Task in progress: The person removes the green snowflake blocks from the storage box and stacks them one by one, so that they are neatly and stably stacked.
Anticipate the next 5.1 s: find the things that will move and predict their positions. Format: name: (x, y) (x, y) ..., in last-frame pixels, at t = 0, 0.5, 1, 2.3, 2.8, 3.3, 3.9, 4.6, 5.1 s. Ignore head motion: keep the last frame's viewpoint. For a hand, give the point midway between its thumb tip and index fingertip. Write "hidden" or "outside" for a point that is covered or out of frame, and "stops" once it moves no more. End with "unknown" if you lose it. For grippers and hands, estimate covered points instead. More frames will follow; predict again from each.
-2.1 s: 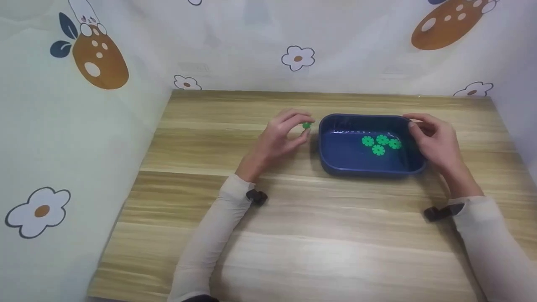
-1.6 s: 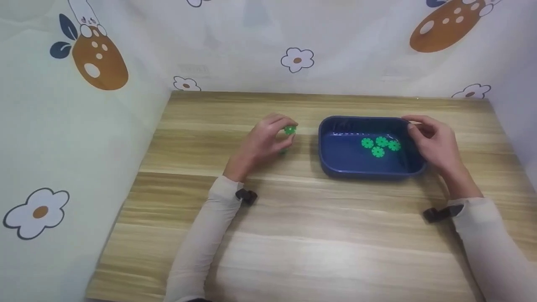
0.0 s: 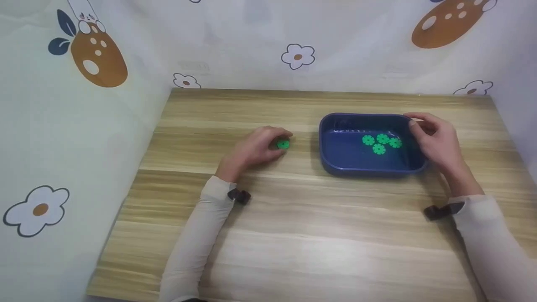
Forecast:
left hand: (285, 146) (284, 147) (284, 148) (302, 129) (330, 127) (362, 130) (371, 141) (368, 147) (365, 148)

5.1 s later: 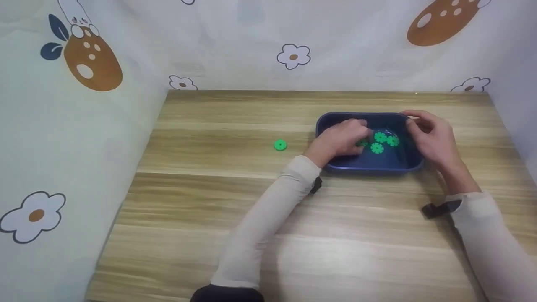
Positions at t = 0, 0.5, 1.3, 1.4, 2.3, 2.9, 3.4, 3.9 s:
green snowflake block: (363, 143) (363, 140) (360, 123) (356, 123) (321, 121) (307, 123) (294, 129) (285, 136)
left hand: (362, 148) (363, 146) (362, 129) (357, 129) (323, 127) (308, 128) (296, 133) (285, 140)

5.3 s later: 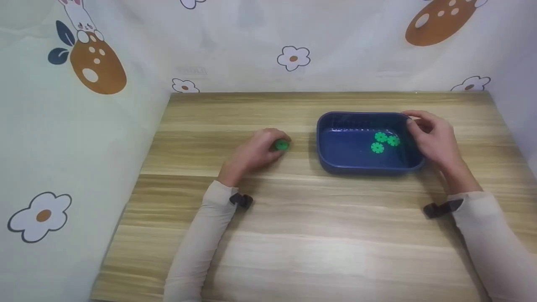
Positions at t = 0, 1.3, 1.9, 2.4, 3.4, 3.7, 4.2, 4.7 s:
left hand: (283, 150) (283, 149) (300, 139) (328, 140) (371, 154) (374, 152) stops

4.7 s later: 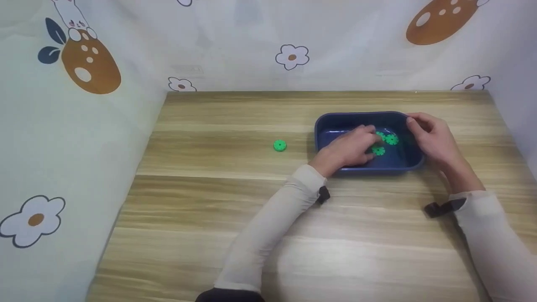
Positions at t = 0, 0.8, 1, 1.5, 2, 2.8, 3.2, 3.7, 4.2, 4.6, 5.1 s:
green snowflake block: (378, 150) (378, 155) (378, 155) (375, 155) (369, 147) (343, 119) (333, 120) (316, 122) (304, 124) (294, 128) (284, 134)
left hand: (374, 154) (376, 157) (376, 158) (376, 160) (373, 152) (345, 122) (333, 124) (316, 125) (305, 127) (295, 132) (285, 139)

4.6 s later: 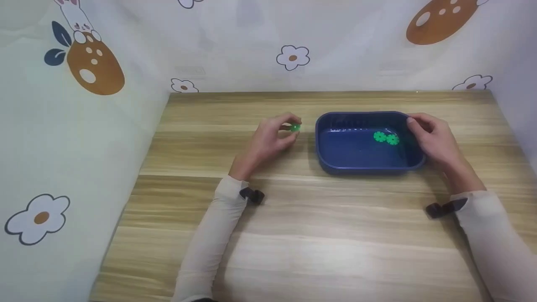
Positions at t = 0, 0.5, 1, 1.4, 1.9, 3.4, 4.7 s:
green snowflake block: (295, 128) (285, 134) (279, 140) (282, 142) (282, 144) (281, 144) hidden
left hand: (296, 132) (286, 138) (281, 144) (282, 145) (280, 145) (282, 146) (332, 124)

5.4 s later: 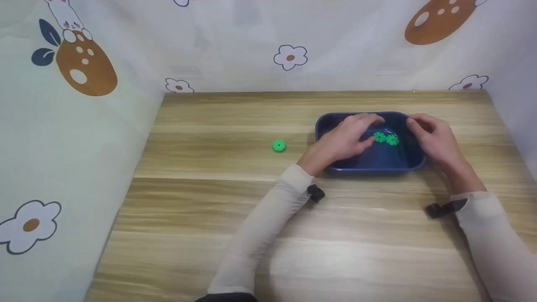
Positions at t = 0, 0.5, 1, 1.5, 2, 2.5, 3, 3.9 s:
green snowflake block: (379, 137) (379, 137) (375, 141) (371, 143) (372, 141) (370, 140) (379, 126) (332, 124)
left hand: (376, 132) (378, 139) (374, 149) (373, 150) (375, 145) (374, 142) (384, 131) (335, 129)

